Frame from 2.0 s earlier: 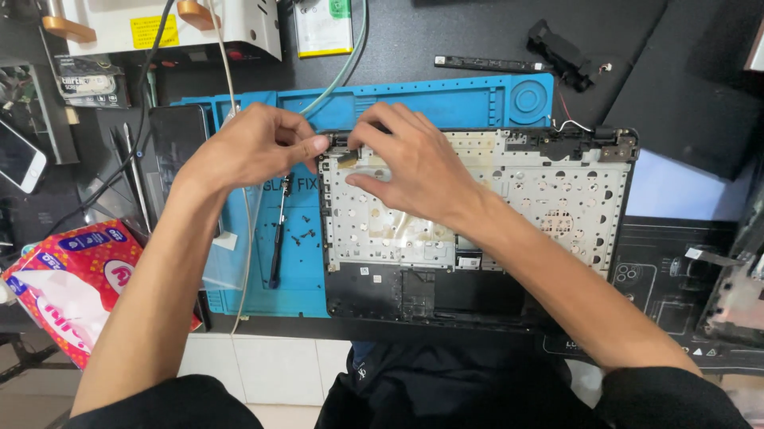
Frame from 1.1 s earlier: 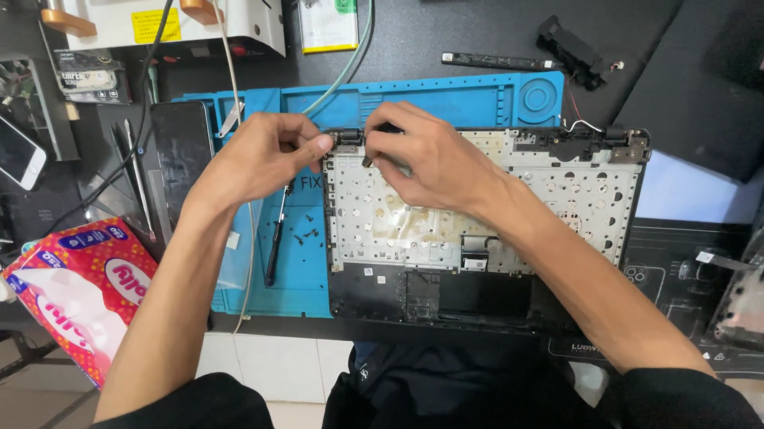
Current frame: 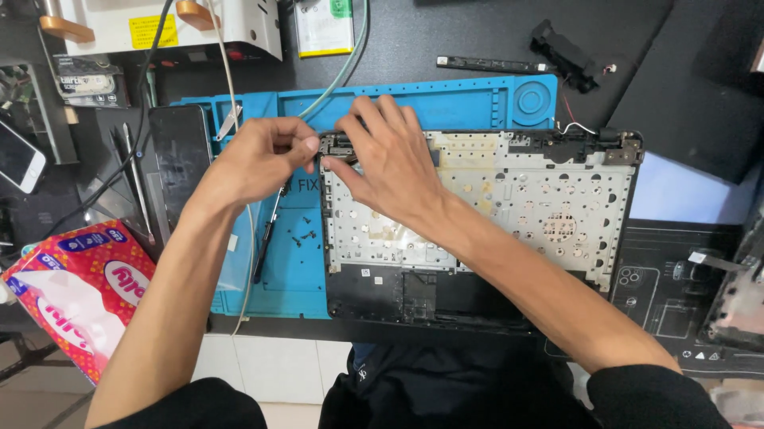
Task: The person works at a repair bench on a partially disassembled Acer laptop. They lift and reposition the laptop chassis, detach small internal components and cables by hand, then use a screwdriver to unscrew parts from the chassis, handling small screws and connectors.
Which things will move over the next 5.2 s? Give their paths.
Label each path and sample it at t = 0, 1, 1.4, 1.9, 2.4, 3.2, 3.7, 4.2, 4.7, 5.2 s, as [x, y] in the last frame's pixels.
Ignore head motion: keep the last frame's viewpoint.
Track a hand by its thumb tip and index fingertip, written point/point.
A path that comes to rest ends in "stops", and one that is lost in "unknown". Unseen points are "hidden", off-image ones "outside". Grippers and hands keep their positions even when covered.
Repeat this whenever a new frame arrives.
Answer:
black-handled precision screwdriver: [270, 230] [270, 230] [270, 230] [270, 230] [270, 230] [270, 230] [270, 230] [270, 230] [300, 244] [286, 232]
left hand: [317, 140]/[316, 158] [327, 134]/[317, 152] [329, 141]/[323, 147] [326, 143]/[317, 151] [323, 163]/[316, 144] [325, 157]/[319, 146] [323, 154]/[316, 148] [313, 205]/[295, 198] [319, 240]/[304, 217] [297, 235]/[282, 219]
right hand: [329, 166]/[341, 132] [331, 162]/[339, 124] [358, 170]/[363, 160] [346, 167]/[355, 140] [343, 160]/[347, 145] [343, 156]/[346, 141] [352, 155]/[345, 139] [341, 159]/[341, 127] [358, 155]/[352, 140] [359, 153]/[351, 143]

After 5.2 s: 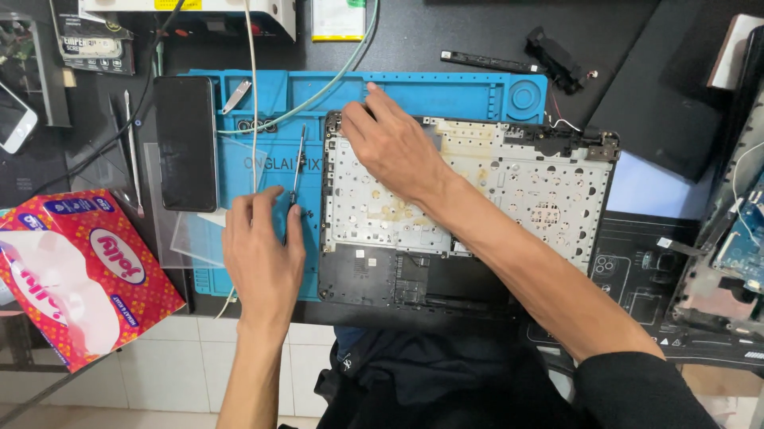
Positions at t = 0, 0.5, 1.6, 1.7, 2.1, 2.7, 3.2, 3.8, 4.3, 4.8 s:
left hand: [294, 211]/[281, 194] [372, 251]/[367, 234] [331, 137]/[329, 109] [329, 134]/[331, 110] [324, 132]/[332, 113] [334, 131]/[335, 115] [336, 129]/[333, 117] [343, 127]/[336, 117] [345, 115]/[332, 113] [346, 107]/[333, 108]
right hand: [359, 136]/[352, 126] [358, 134]/[352, 125] [344, 140]/[353, 113] [344, 141]/[354, 113] [364, 144]/[371, 126] [358, 147]/[368, 119] [350, 149]/[359, 111] [346, 159]/[362, 111] [344, 159]/[363, 110] [353, 176]/[367, 106]

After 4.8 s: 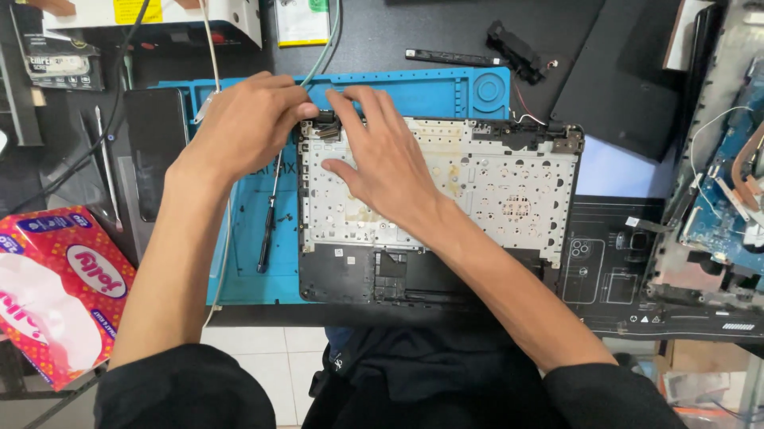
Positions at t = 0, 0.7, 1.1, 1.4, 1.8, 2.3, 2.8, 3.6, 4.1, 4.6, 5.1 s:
left hand: [314, 108]/[301, 110] [313, 109]/[300, 113] [311, 107]/[304, 108] [308, 91]/[291, 110] [312, 98]/[298, 99] [303, 104]/[311, 101] [306, 108]/[316, 92] [312, 120]/[320, 92] [358, 130]/[336, 93] [362, 96]/[348, 98] [354, 107]/[356, 93]
right hand: [326, 176]/[333, 105] [338, 314]/[316, 268] [336, 311]/[317, 262] [337, 311]/[323, 267] [336, 311]/[332, 271] stops

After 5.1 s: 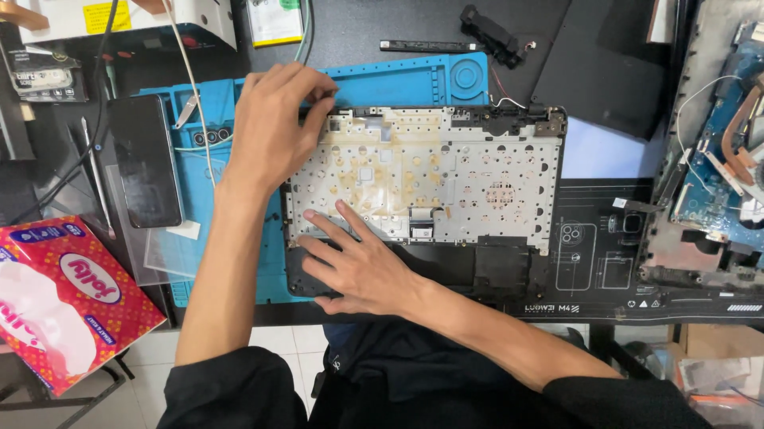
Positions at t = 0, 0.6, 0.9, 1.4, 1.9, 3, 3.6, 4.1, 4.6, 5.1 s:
left hand: [328, 104]/[327, 90] [320, 104]/[336, 98] [286, 106]/[307, 87] [294, 119]/[282, 100] [289, 119]/[283, 104] [272, 130]/[278, 104] [272, 122]/[275, 109] [259, 124]/[272, 108] [262, 133]/[274, 112] [261, 105]/[265, 112]
right hand: [325, 305]/[316, 265] [324, 305]/[315, 266] [324, 306]/[316, 265] [323, 306]/[316, 266] [325, 308]/[318, 269] [327, 302]/[316, 291] [329, 303]/[315, 290] [326, 301]/[315, 291] [314, 308]/[313, 297] [313, 310]/[308, 301]

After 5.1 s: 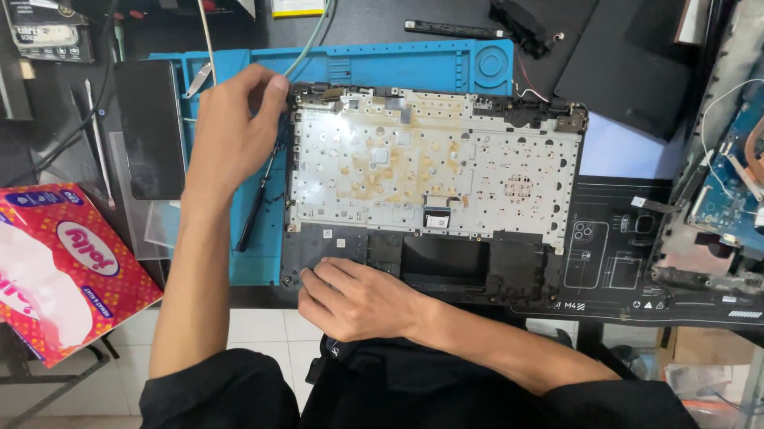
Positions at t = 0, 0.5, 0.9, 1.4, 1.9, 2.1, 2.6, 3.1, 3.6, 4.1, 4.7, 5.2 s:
left hand: [278, 78]/[280, 87] [299, 85]/[284, 85] [291, 83]/[281, 93] [303, 102]/[298, 90] [303, 108]/[294, 90] [302, 109]/[294, 91] [304, 106]/[293, 88] [276, 91]/[291, 81] [315, 217]/[304, 194] [360, 288]/[351, 246] stops
right hand: [320, 298]/[316, 289] [322, 304]/[317, 292] [324, 304]/[320, 292] [327, 297]/[322, 288] [334, 286]/[311, 266] [332, 285]/[313, 265] [334, 285]/[313, 265] [346, 291]/[324, 272] [334, 220]/[334, 195] [324, 126]/[327, 97] [329, 125]/[335, 99] [326, 101]/[331, 91]

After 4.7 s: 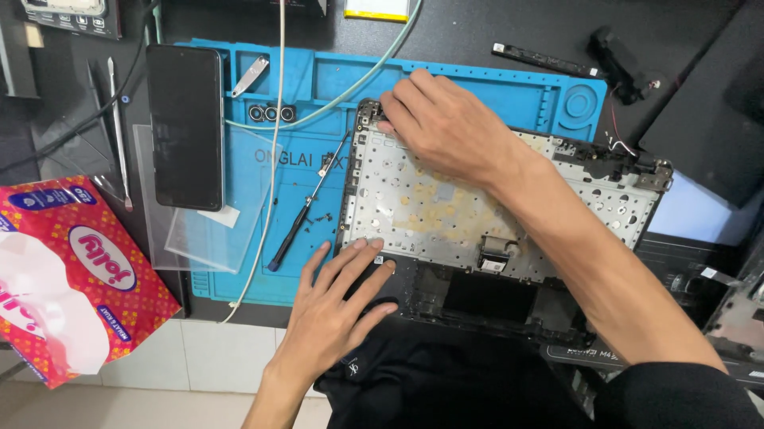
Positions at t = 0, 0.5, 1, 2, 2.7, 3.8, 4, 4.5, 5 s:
laptop chassis with silver keyboard plate: [497, 222] [498, 220] [493, 215] [492, 209] [491, 210] [488, 208] [490, 205] [493, 209] [494, 211]
left hand: [392, 308]/[389, 265] [392, 309]/[390, 264] [393, 296]/[386, 250] [371, 166]/[358, 112] [361, 139]/[351, 95] [358, 134]/[348, 97] [359, 133]/[346, 96] [353, 148]/[362, 105] [346, 177]/[362, 120]
right hand: [382, 131]/[394, 103] [387, 106]/[393, 96] [385, 88]/[390, 84] [387, 118]/[397, 100] [388, 125]/[388, 100] [381, 134]/[390, 104] stops

